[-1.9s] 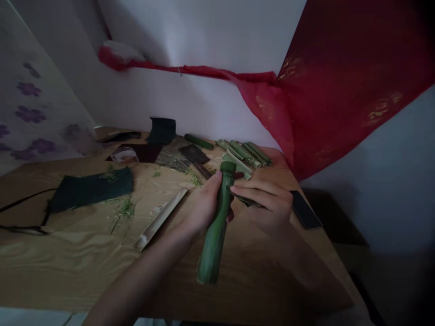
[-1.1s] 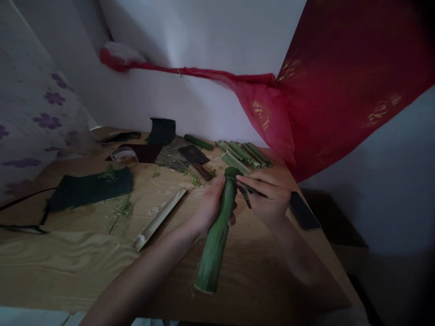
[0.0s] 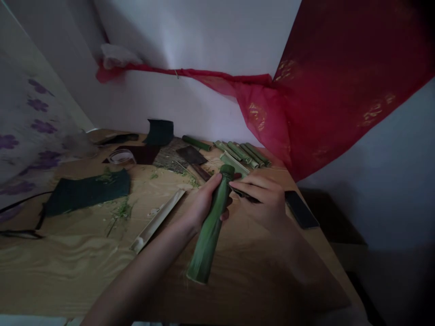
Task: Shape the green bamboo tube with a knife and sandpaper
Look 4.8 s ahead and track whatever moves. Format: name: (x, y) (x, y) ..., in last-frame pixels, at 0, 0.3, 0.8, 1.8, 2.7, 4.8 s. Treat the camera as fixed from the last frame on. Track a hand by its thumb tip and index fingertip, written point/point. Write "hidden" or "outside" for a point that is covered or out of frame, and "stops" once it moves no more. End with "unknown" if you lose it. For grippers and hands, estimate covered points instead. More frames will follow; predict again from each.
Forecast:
folded dark brown sandpaper: (246, 195) (249, 199) (249, 196) (254, 199) (254, 196) (254, 195)
left hand: (223, 174)/(230, 184) (227, 175)/(234, 179) (228, 177)/(233, 179) (233, 179)/(232, 182) (228, 197)/(231, 179) unknown
right hand: (240, 189)/(227, 187) (238, 194)/(229, 194) (234, 192)/(230, 191) (240, 191)/(233, 190) (240, 187)/(235, 187) (240, 188)/(236, 187)

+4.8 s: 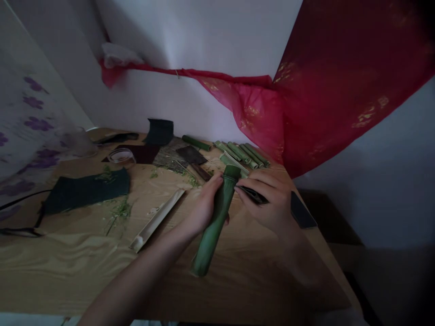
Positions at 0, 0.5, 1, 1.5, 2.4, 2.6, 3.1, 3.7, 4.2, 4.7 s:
green bamboo tube: hidden (215, 212) (219, 208) (226, 199) (221, 209) (220, 212) (230, 206) (236, 206) (231, 202) (216, 205)
folded dark brown sandpaper: (254, 195) (256, 192) (257, 189) (261, 187) (275, 188) (261, 191) (268, 192) (287, 193) (285, 195) (285, 169)
right hand: (240, 188)/(236, 186) (242, 183)/(238, 183) (245, 178)/(241, 180) (250, 177)/(247, 178) (262, 175)/(262, 173) (246, 181)/(244, 181) (256, 180)/(254, 179) (311, 176)/(309, 177) (323, 178)/(316, 180) (248, 179)/(252, 169)

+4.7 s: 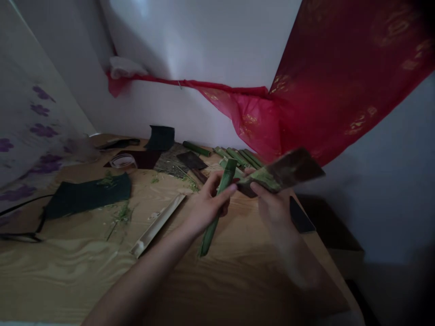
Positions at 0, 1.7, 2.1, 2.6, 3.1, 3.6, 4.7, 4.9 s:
green bamboo tube: (217, 208) hidden (217, 226) (216, 227) (215, 234) (213, 234) (211, 214) (211, 212)
folded dark brown sandpaper: (282, 174) (254, 168) (248, 168) (230, 188) (231, 194) (231, 196) (245, 191) (247, 188)
right hand: (248, 184)/(252, 174) (246, 180)/(251, 168) (240, 180)/(247, 165) (231, 197)/(236, 188) (232, 200)/(234, 191) (232, 200)/(232, 195) (243, 195)/(246, 193) (244, 193)/(247, 192)

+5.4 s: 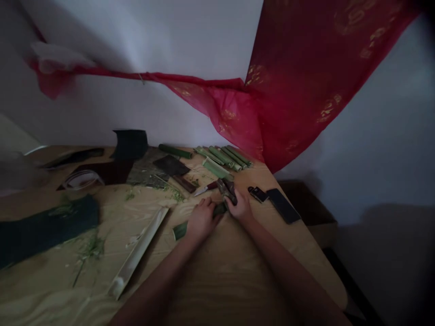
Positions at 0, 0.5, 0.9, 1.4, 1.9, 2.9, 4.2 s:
green bamboo tube: (200, 220) (199, 219) (200, 221) (201, 220) (201, 220) (201, 218) (217, 226)
folded dark brown sandpaper: (227, 190) (229, 197) (226, 186) (228, 191) (229, 194) (225, 184) (260, 200)
left hand: (222, 215)/(218, 210) (221, 215)/(218, 209) (221, 214)/(218, 209) (221, 213)/(218, 208) (220, 213)/(217, 209) (220, 213)/(218, 209) (233, 215)/(227, 208)
right hand: (225, 198)/(229, 190) (227, 204)/(230, 196) (226, 193)/(229, 185) (227, 199)/(230, 190) (228, 200)/(231, 192) (224, 190)/(228, 184) (252, 203)/(253, 199)

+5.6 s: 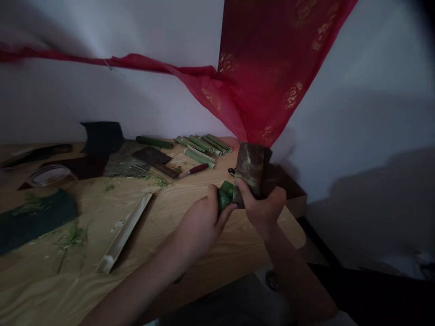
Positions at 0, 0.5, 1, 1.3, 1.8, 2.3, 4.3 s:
green bamboo tube: (207, 226) (212, 243) (208, 238) (202, 236) (208, 239) (207, 244) (197, 168)
folded dark brown sandpaper: (251, 172) (288, 172) (257, 190) (241, 194) (252, 189) (251, 192) (226, 137)
left hand: (234, 205)/(223, 203) (242, 212)/(233, 215) (241, 214)/(231, 211) (237, 213)/(228, 210) (240, 216)/(229, 212) (243, 226)/(229, 217) (185, 134)/(190, 136)
right hand: (239, 176)/(246, 175) (254, 179)/(267, 180) (238, 200)/(241, 201) (233, 199)/(232, 200) (243, 194)/(242, 195) (243, 198)/(242, 202) (211, 142)/(208, 138)

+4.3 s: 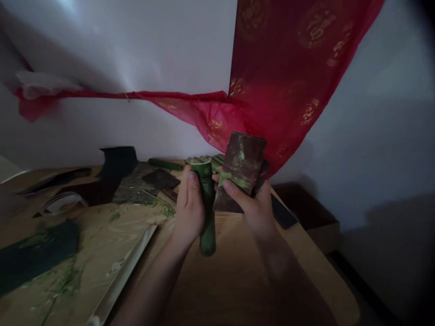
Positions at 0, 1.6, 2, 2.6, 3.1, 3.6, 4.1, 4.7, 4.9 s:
green bamboo tube: (206, 206) (204, 240) (200, 242) (194, 239) (196, 245) (196, 243) (193, 243) (192, 250) (196, 247)
folded dark brown sandpaper: (241, 171) (294, 162) (274, 161) (267, 161) (279, 157) (278, 157) (282, 159) (279, 165) (290, 170)
left hand: (193, 168)/(199, 166) (240, 204)/(222, 193) (235, 207)/(221, 196) (236, 212)/(221, 194) (238, 213)/(224, 195) (234, 210)/(222, 192) (232, 214)/(221, 194) (224, 210)/(217, 202) (225, 209)/(219, 196)
right hand: (223, 180)/(219, 172) (227, 182)/(234, 178) (228, 182)/(231, 177) (224, 185)/(229, 181) (225, 184)/(231, 181) (224, 185)/(228, 183) (224, 186)/(229, 184) (224, 184)/(225, 181) (228, 181)/(228, 180)

